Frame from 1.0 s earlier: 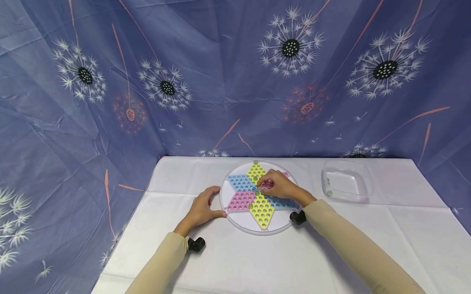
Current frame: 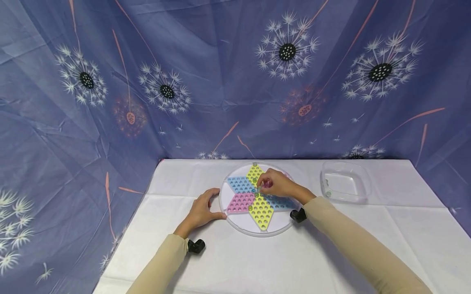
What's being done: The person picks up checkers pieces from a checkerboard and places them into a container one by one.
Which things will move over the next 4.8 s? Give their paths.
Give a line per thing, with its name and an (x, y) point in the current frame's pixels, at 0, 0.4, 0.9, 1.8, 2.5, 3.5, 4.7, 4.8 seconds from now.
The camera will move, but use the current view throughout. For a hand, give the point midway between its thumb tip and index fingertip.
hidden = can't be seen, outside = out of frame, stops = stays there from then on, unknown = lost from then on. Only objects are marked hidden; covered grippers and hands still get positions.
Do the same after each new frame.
clear glass marble: (259, 188) (258, 179) (257, 174) (277, 169) (322, 166) (337, 169) (329, 194) (329, 194)
right hand: (264, 190) (262, 181) (261, 175) (280, 170) (327, 166) (341, 169) (336, 171) (336, 171)

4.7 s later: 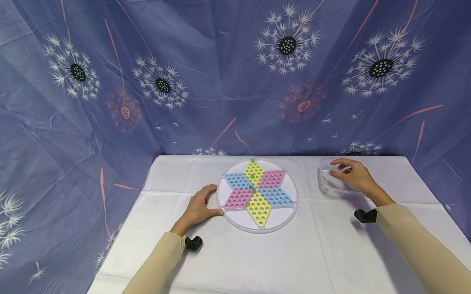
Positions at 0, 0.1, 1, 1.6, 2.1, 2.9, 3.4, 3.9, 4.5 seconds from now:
right hand: (334, 168) (334, 168) (334, 169) (326, 164) (310, 163) (280, 172) (264, 178) (255, 188) (253, 204)

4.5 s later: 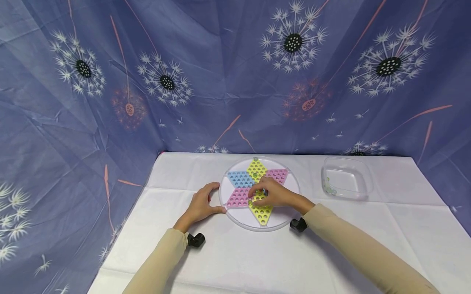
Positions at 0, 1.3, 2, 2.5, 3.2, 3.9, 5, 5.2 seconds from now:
yellow-green glass marble: (250, 203) (252, 200) (252, 180) (253, 175) (264, 173) (295, 167) (336, 167) (337, 168)
right hand: (255, 202) (256, 199) (256, 181) (257, 176) (268, 174) (299, 168) (341, 168) (342, 167)

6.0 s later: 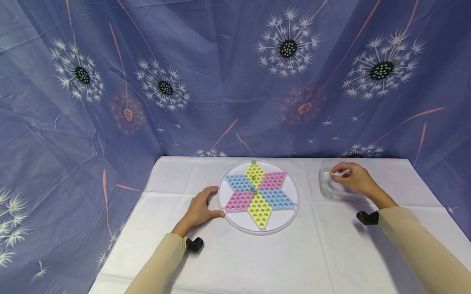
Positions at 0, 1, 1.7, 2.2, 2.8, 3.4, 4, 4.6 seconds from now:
yellow-green glass marble: (332, 174) (337, 196) stops
right hand: (335, 175) (335, 169) (329, 165) (314, 163) (284, 161) (266, 164) (257, 173) (257, 180)

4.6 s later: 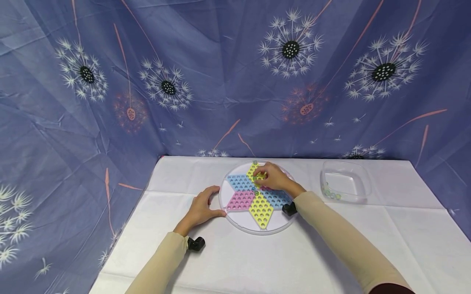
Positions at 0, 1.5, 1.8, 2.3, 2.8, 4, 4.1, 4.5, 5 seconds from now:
green glass marble: (255, 177) (256, 171) (257, 166) (259, 165) (274, 161) (337, 162) (338, 162) (337, 164) (332, 170)
right hand: (258, 180) (260, 173) (261, 168) (263, 167) (278, 164) (342, 164) (343, 164) (343, 166) (336, 170)

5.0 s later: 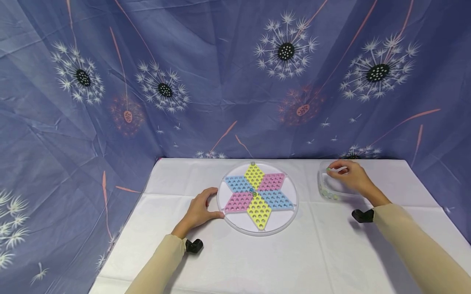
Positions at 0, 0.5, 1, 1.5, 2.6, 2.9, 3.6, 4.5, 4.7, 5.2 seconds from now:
green glass marble: (328, 170) (326, 171) (326, 192) stops
right hand: (333, 170) (331, 172) (330, 170) (330, 171) (314, 160) (305, 158) (276, 155) (257, 161) (255, 163) (255, 165)

